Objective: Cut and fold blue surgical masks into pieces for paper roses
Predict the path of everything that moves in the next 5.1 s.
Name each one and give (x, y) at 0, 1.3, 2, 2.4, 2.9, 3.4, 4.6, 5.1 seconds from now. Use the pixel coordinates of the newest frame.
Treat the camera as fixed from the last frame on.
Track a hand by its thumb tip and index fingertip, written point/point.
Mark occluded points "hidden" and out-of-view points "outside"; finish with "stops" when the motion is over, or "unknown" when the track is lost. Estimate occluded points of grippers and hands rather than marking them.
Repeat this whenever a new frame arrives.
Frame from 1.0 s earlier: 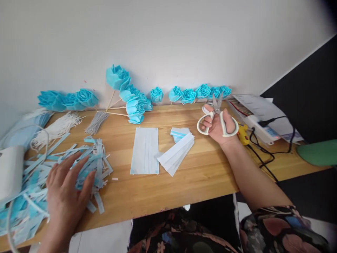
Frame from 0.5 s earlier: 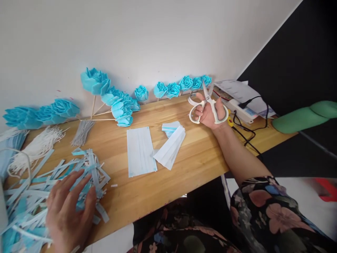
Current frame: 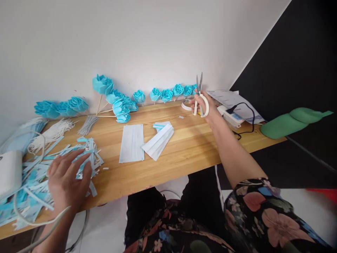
white-handled scissors: (200, 99) (196, 128) (201, 126) stops
pleated pale blue mask sheet: (158, 141) (158, 141) (156, 128) (157, 109) (151, 123) (153, 126) (158, 123) (156, 125)
left hand: (91, 163)/(95, 151) (108, 124)/(108, 127) (133, 133)/(130, 115) (156, 107)/(156, 112) (144, 112)/(142, 123) (149, 116)/(149, 123) (144, 115)/(145, 122) (145, 114)/(149, 120)
right hand: (195, 93)/(193, 92) (194, 129)/(192, 123) (163, 127)/(157, 126) (160, 112)/(157, 99) (156, 122)/(154, 121) (157, 124)/(149, 117) (167, 108)/(174, 119) (166, 109)/(173, 121)

